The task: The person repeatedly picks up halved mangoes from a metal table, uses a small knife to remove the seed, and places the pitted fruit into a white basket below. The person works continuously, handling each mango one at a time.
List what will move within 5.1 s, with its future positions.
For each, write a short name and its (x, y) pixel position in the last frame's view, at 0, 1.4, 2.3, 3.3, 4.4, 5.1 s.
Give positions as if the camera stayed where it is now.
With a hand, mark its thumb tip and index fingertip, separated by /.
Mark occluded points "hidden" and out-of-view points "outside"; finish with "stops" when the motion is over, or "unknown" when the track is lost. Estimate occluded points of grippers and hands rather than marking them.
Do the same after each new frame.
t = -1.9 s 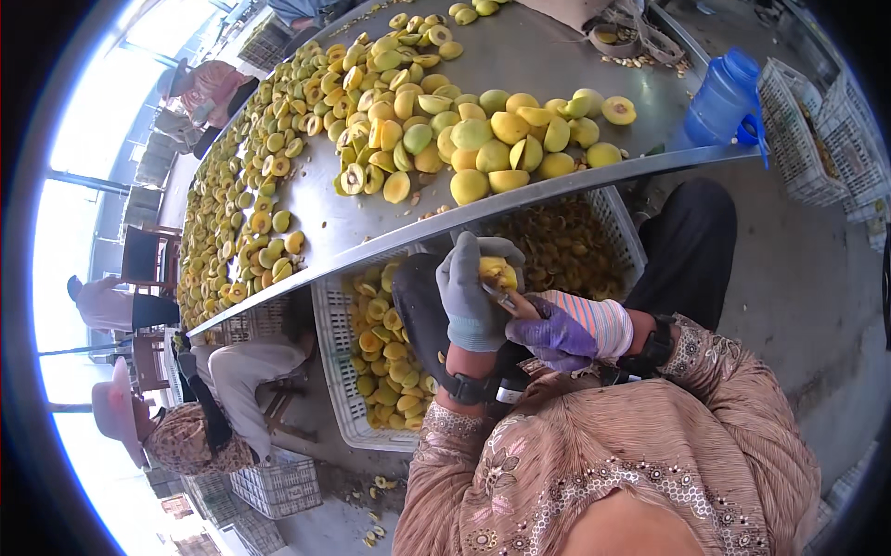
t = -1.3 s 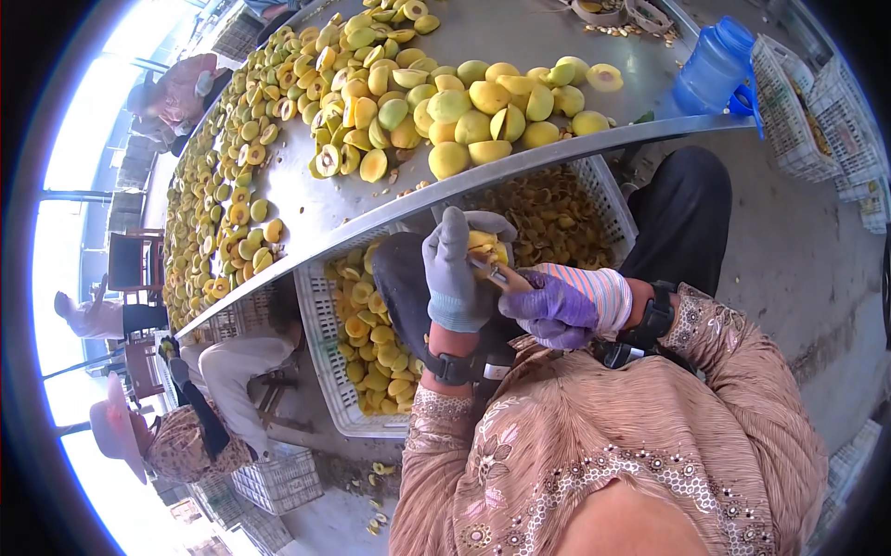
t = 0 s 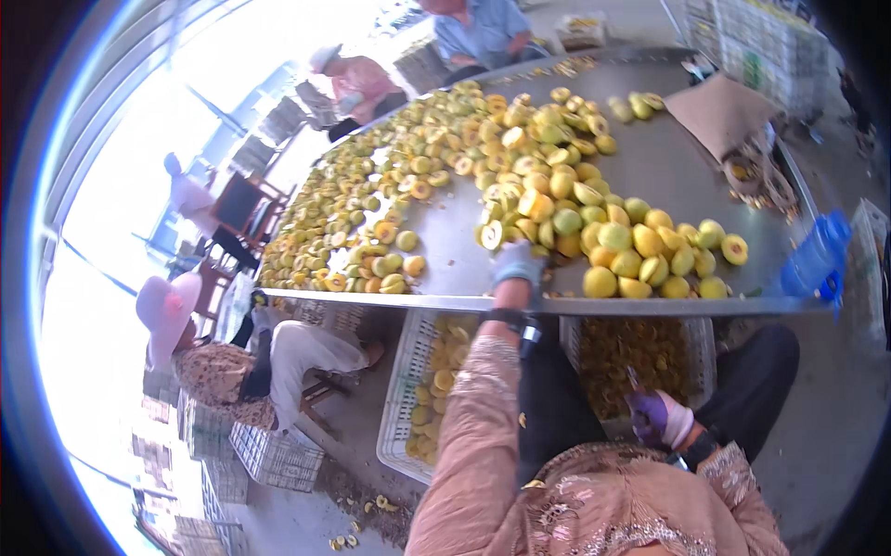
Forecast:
small pitting knife: (635, 381) (635, 365) (585, 357) (582, 382) (612, 373) (640, 374)
yellow-green mango half: hidden (485, 275) (538, 332) (579, 359) (560, 345) hidden
left hand: (540, 260)/(525, 248) (476, 265)/(481, 260) (506, 308)/(525, 294) (557, 321)/(579, 334) (519, 314)/(547, 317) (605, 277)/(589, 254)
right hand: (631, 398)/(644, 413) (627, 384)/(636, 392) (582, 381)/(578, 387) (566, 403)/(580, 422) (621, 387)/(626, 416) (637, 376)/(640, 400)

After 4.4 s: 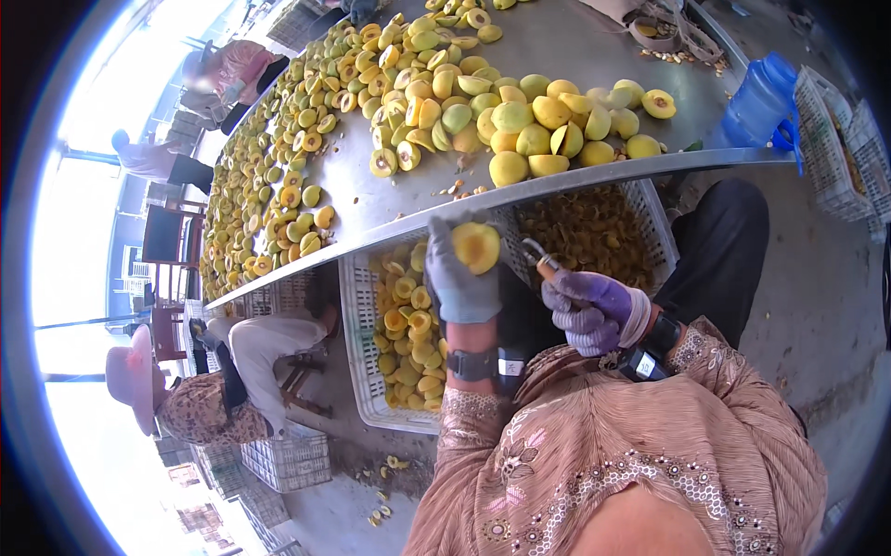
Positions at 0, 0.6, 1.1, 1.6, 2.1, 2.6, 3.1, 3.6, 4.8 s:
small pitting knife: (544, 263) (584, 256) (535, 247) (518, 249) (520, 263) (529, 271) (564, 267) (579, 257) (532, 231)
yellow mango half: (508, 168) (507, 162) (471, 206) (494, 230) (502, 235) (516, 238) (422, 250) hidden hidden
yellow mango half: hidden hidden (517, 170) (517, 170) (517, 170) (517, 170) (517, 170) (519, 162) (521, 199)
left hand: (424, 228)/(457, 222) (516, 163)/(492, 144) (425, 191)/(466, 179) (433, 215)/(486, 199) (449, 226)/(486, 204) (460, 235)/(497, 209) (412, 248)/(407, 232) (501, 173)/(474, 163) (447, 202)/(484, 173)
right hand: (560, 277)/(576, 308) (583, 260)/(593, 286) (538, 273)/(527, 276) (520, 274)/(519, 290) (516, 291)/(507, 288) (521, 295)/(524, 315) (569, 287)/(586, 305) (575, 275)/(588, 298) (534, 260)/(528, 271)

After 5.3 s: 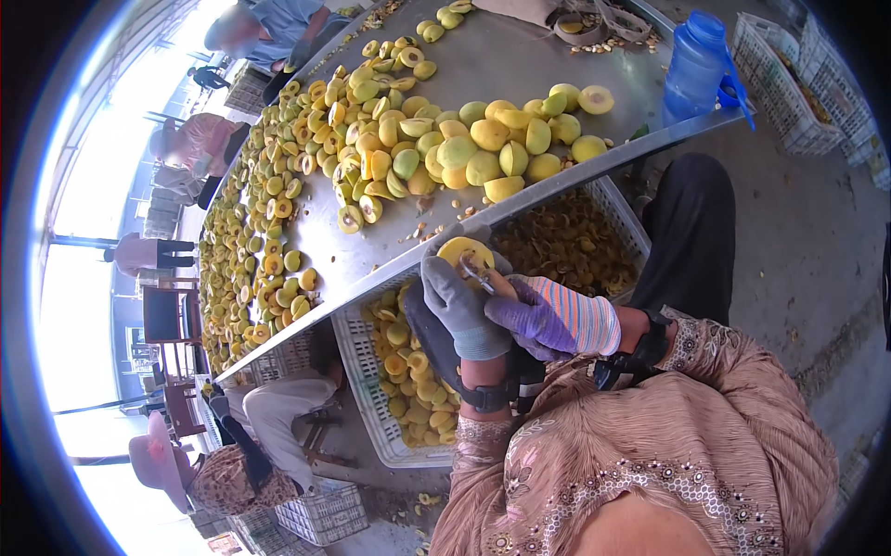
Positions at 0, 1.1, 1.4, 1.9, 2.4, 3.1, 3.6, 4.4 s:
small pitting knife: (491, 279) (499, 275) (506, 289) (526, 274) (547, 263) (502, 256) (484, 272) (501, 293)
yellow mango half: (465, 257) (477, 257) (491, 270) (431, 276) hidden hidden hidden hidden
yellow-green mango half: (457, 153) (457, 153) (457, 153) (457, 153) (439, 142) (433, 231) (456, 254) (483, 270)
left hand: (422, 258)/(451, 230) (440, 235)/(478, 223) (458, 233)/(502, 239) (402, 275)/(426, 259) (451, 180)/(448, 136) (400, 239)/(431, 211) (421, 252)/(443, 230) (449, 237)/(500, 228)
right hand: (491, 305)/(494, 320) (497, 309)/(500, 321) (507, 303)/(536, 328) (532, 293)/(547, 310) (546, 281)/(561, 296) (504, 282)/(506, 295) (477, 297)/(488, 306) (509, 301)/(535, 322)

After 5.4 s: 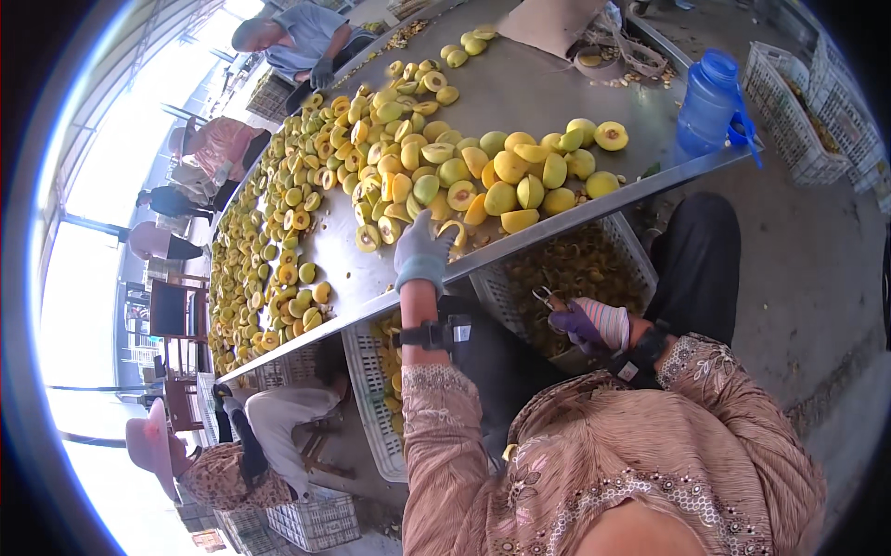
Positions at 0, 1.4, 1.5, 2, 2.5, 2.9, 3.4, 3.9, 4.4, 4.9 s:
small pitting knife: (551, 300) (502, 309) (501, 314) (516, 321) (556, 302) (557, 292) (563, 283) (517, 289) (489, 308) (495, 320)
yellow mango half: (452, 234) (481, 286) (485, 291) (512, 294) (408, 339) hidden hidden hidden hidden hidden
orange-yellow mango half: (476, 208) (476, 208) (476, 208) (476, 208) (476, 208) (476, 208) (450, 209) (425, 275) (459, 297) (473, 303)
left hand: (450, 237)/(425, 217) (447, 279)/(454, 268) (451, 283)/(463, 271) (478, 254)/(517, 262) (397, 318)/(395, 317) (442, 235)/(422, 226) (454, 215)/(457, 206) (402, 282)/(413, 249) (416, 287)/(444, 263) (434, 284)/(464, 276)
right hand: (549, 317)/(566, 333) (490, 330)/(486, 337) (491, 339)/(486, 345) (525, 334)/(542, 356) (558, 320)/(572, 328) (558, 309)/(570, 322) (563, 299)/(576, 312) (520, 313)/(532, 326) (493, 335)/(497, 343) (489, 348)/(497, 356)

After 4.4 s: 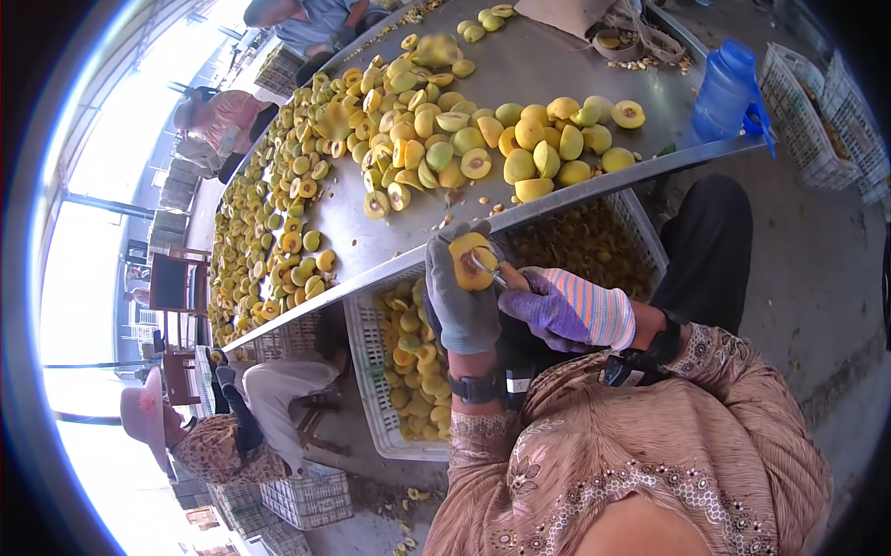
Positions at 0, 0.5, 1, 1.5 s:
small pitting knife: (503, 272) (507, 286) (516, 276) (520, 279)
orange-yellow mango half: (472, 260) (486, 266) (483, 255) (497, 260)
left hand: (428, 248)/(457, 226) (447, 245)/(478, 239) (443, 245)/(460, 223) (451, 250)/(471, 237)

